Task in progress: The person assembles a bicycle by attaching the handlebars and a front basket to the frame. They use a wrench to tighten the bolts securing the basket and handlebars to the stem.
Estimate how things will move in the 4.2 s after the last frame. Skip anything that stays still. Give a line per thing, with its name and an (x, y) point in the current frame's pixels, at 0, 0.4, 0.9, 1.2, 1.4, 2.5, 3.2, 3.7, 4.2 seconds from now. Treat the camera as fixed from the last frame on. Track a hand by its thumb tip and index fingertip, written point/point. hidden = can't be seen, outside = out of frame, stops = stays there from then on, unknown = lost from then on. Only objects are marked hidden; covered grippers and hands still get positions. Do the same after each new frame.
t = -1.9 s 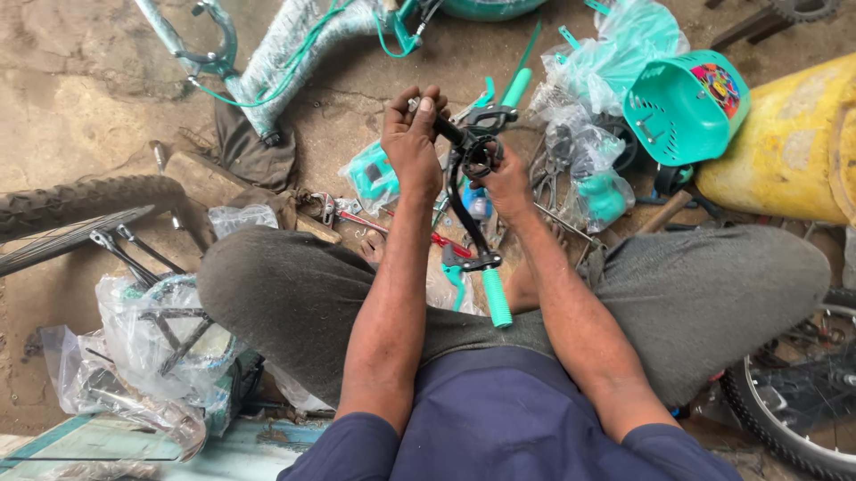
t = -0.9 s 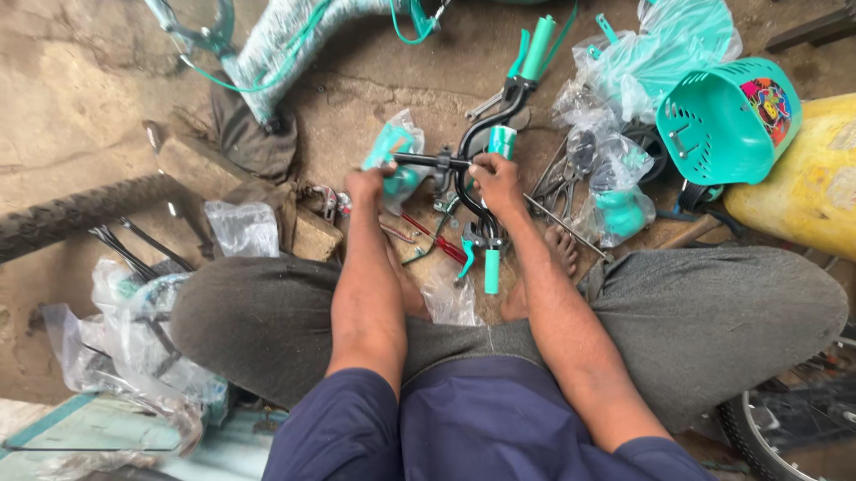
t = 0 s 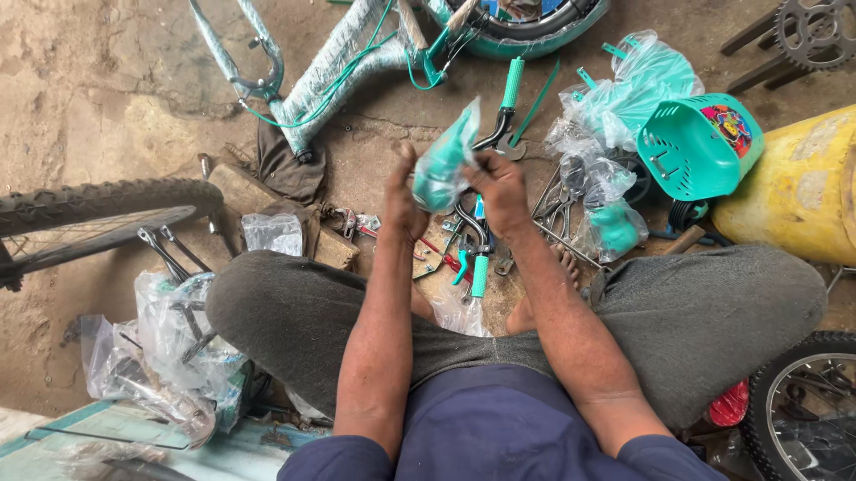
teal plastic part in clear bag: (445, 163) (479, 169) (487, 188) (496, 185) (495, 177) (483, 184) (475, 196) (413, 260) (406, 355)
left hand: (417, 149)/(433, 142) (457, 174)/(441, 137) (458, 179)/(459, 155) (480, 184)/(476, 169) (474, 186)/(477, 173) (461, 219)/(460, 196) (463, 241)/(454, 234) (463, 226)/(425, 240) (456, 345)/(421, 333)
right hand: (464, 167)/(460, 162) (478, 166)/(475, 165) (491, 179)/(490, 142) (487, 175)/(496, 157) (491, 174)/(502, 156) (475, 199)/(476, 185) (482, 215)/(483, 204) (450, 277)/(444, 254) (470, 377)/(464, 359)

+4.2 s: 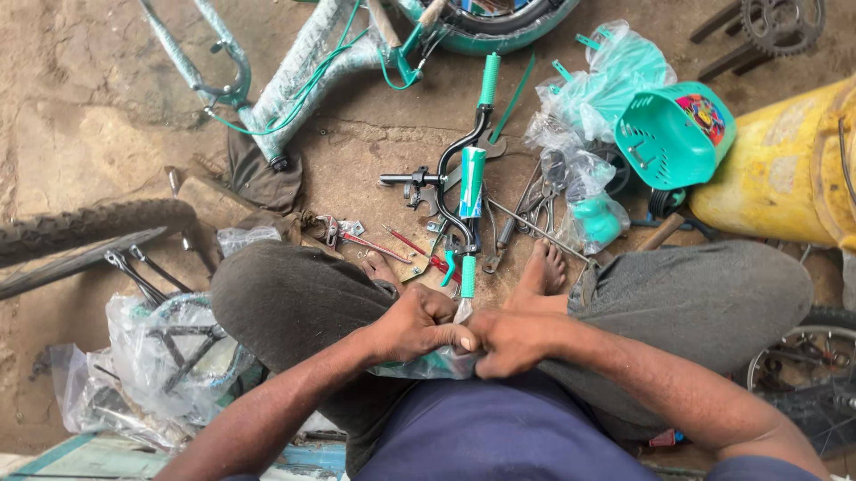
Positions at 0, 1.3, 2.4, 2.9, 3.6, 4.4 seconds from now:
teal plastic part in clear bag: (431, 358) (458, 211) (450, 172) (442, 171) (455, 176) (543, 148)
left hand: (469, 342)/(431, 334) (441, 177)/(427, 129) (437, 154)/(416, 138) (436, 165)/(410, 120) (448, 173)/(430, 117) (322, 148)/(312, 152)
right hand: (482, 372)/(474, 355) (484, 239)/(475, 190) (489, 170)/(475, 169) (500, 166)/(470, 171) (522, 161)/(468, 145) (533, 161)/(541, 153)

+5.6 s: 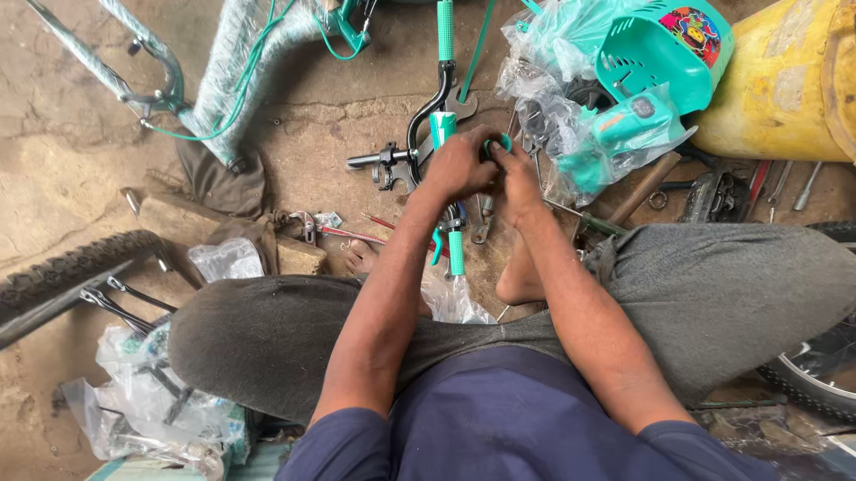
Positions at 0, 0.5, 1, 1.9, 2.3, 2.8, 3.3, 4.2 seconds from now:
black handlebar with teal grips: (427, 154) (427, 154) (417, 165) (431, 170) (431, 170) (426, 167) (443, 158) (584, 127)
small teal stem cap: (498, 143) (413, 170) (320, 177) (352, 165) (367, 160) (386, 166) (453, 122) hidden
left hand: (488, 164)/(491, 135) (412, 147)/(420, 150) (287, 160)/(325, 164) (366, 141)/(359, 135) (352, 139)/(366, 140) (374, 158)/(356, 150) (432, 121)/(426, 118) (679, 114)/(682, 91)
right hand: (494, 145)/(488, 136) (441, 165)/(445, 150) (396, 179)/(396, 143) (410, 180)/(421, 169) (421, 172)/(422, 169) (428, 150)/(416, 160) (449, 130)/(441, 135) (721, 124)/(743, 117)

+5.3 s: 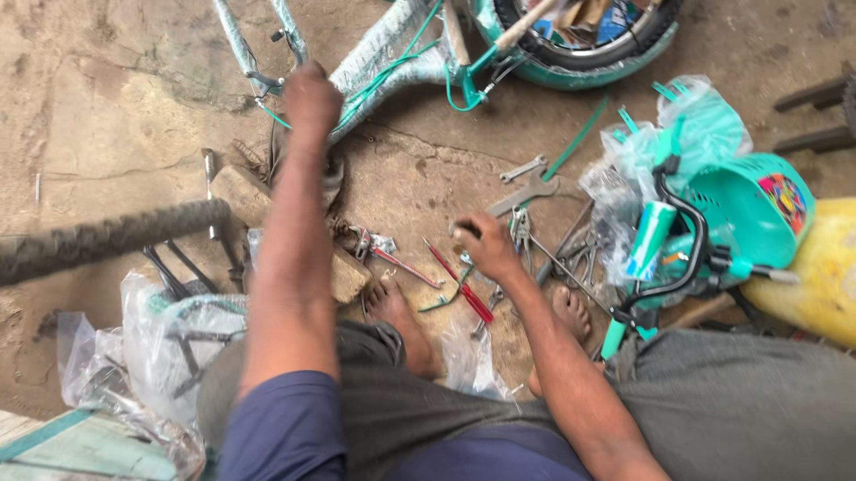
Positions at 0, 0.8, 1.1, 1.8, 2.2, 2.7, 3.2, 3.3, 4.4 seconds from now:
plastic-wrapped teal bicycle frame: (381, 64) (382, 77) (389, 91) (577, 110) (586, 95) (560, 117) (549, 101) (554, 86) (551, 99)
metal headset nut: hidden hidden hidden hidden hidden hidden (582, 232) (585, 215) (588, 217)
left hand: (324, 85)/(325, 79) (310, 87)/(289, 92) (308, 134)/(297, 136) (507, 175)/(503, 195) (532, 224)/(536, 224) (513, 236)/(493, 212) (554, 228)/(535, 214) (550, 219)/(533, 211) (566, 222)/(542, 205)
right hand: (462, 232)/(463, 222) (462, 236)/(462, 229) (453, 249)/(455, 244) (694, 214)/(648, 196) (639, 187)/(648, 170) (553, 216)/(564, 202) (549, 245)/(561, 215) (542, 206)/(570, 192) (561, 235)/(593, 199)

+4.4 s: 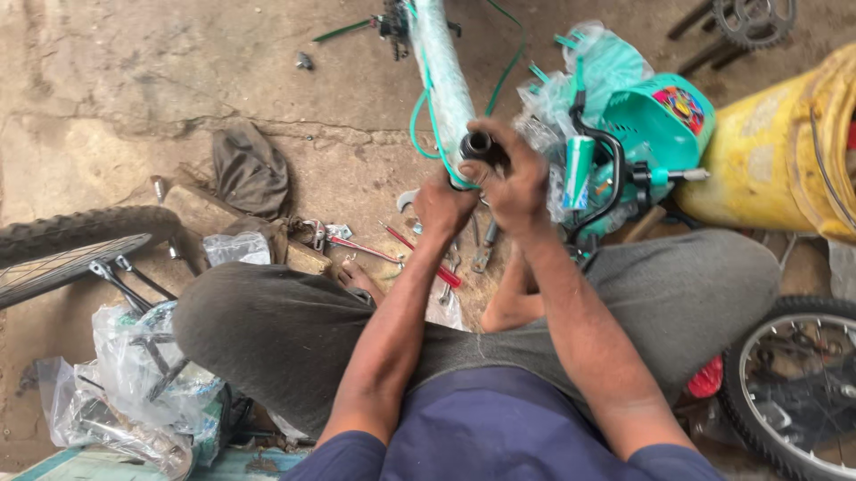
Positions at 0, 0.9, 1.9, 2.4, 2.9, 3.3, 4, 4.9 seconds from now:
plastic-wrapped teal bicycle frame: (440, 64) (450, 66) (424, 75) (416, 68) (411, 66) (411, 65) (409, 59) (408, 54)
metal headset nut: (477, 142) (487, 160) (427, 165) hidden hidden hidden hidden hidden
left hand: (480, 172)/(459, 164) (476, 197)/(454, 181) (441, 185)/(419, 167) (467, 166)/(442, 128) (463, 168)/(444, 135) (467, 172)/(444, 135) (464, 161)/(444, 126) (465, 168)/(444, 130)
right hand: (460, 164)/(476, 125) (455, 183)/(450, 143) (432, 177)/(432, 157) (442, 189)/(420, 178) (435, 190)/(425, 171) (444, 184)/(426, 177) (450, 183)/(441, 173) (438, 186)/(423, 180)

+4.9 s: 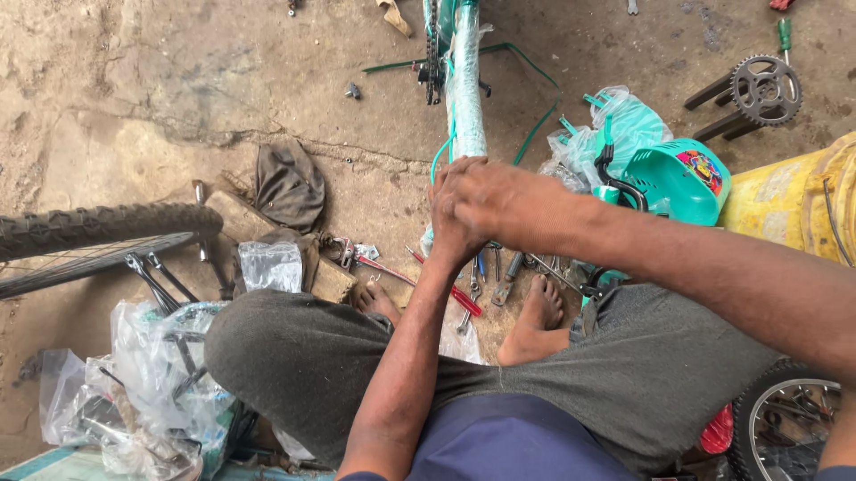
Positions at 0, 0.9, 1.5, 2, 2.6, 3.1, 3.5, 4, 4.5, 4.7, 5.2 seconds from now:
right hand: (482, 223)/(468, 216) (471, 231)/(454, 224) (485, 238)/(460, 225) (487, 224)/(478, 214) (482, 225)/(474, 201) (488, 213)/(477, 194) (485, 217)/(474, 203) (490, 212)/(485, 190) (467, 214)/(486, 179) (466, 210)/(489, 191) (470, 203)/(495, 180)

